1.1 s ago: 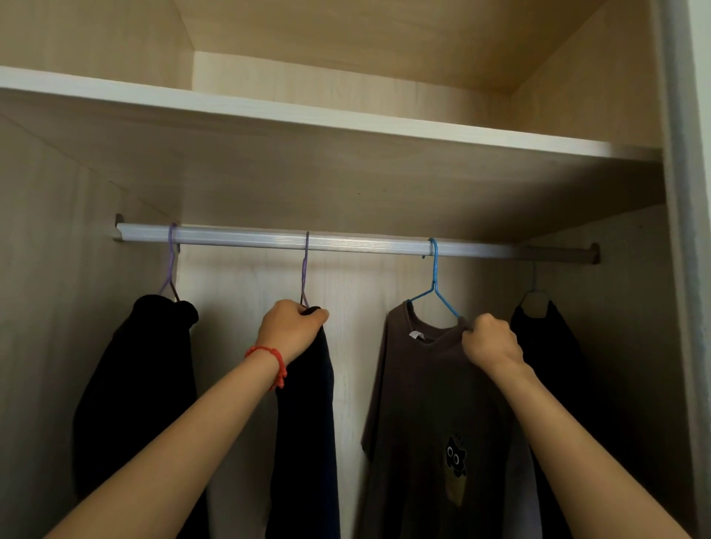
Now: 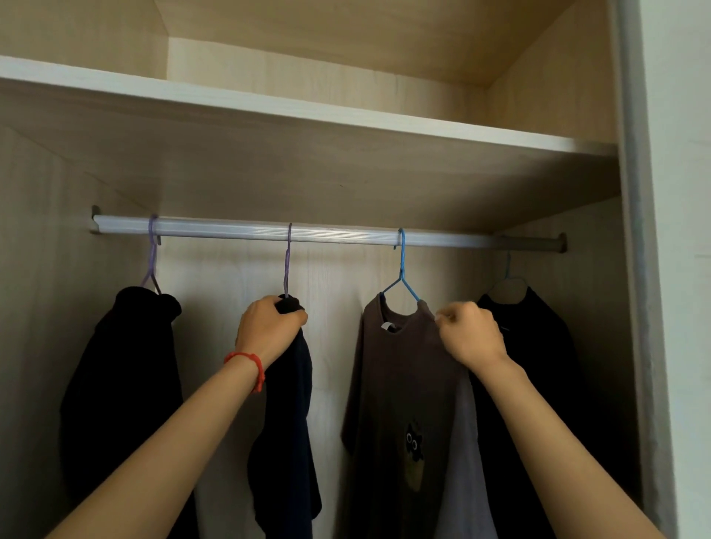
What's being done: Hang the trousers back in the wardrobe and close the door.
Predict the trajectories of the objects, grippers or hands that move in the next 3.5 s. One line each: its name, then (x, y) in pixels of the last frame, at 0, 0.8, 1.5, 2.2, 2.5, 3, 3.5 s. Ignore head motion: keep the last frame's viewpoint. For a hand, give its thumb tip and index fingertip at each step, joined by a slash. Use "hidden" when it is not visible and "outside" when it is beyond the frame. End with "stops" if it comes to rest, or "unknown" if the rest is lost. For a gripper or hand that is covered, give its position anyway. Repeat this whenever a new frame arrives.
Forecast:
dark navy trousers on a purple hanger: (283, 413) (297, 422) (291, 437) (291, 437) hidden hidden hidden
brown printed T-shirt on a blue hanger: (409, 417) (460, 436) (460, 436) hidden hidden hidden hidden
white sliding wardrobe door: (678, 267) outside (667, 285) (434, 280) (310, 279) (115, 288) (44, 301)
left hand: (304, 313)/(299, 304) (313, 356)/(298, 319) (308, 368)/(298, 327) outside outside outside outside
right hand: (443, 313)/(438, 322) (627, 330)/(683, 293) (539, 333)/(582, 294) (287, 352)/(328, 304) (153, 362)/(193, 311) outside outside

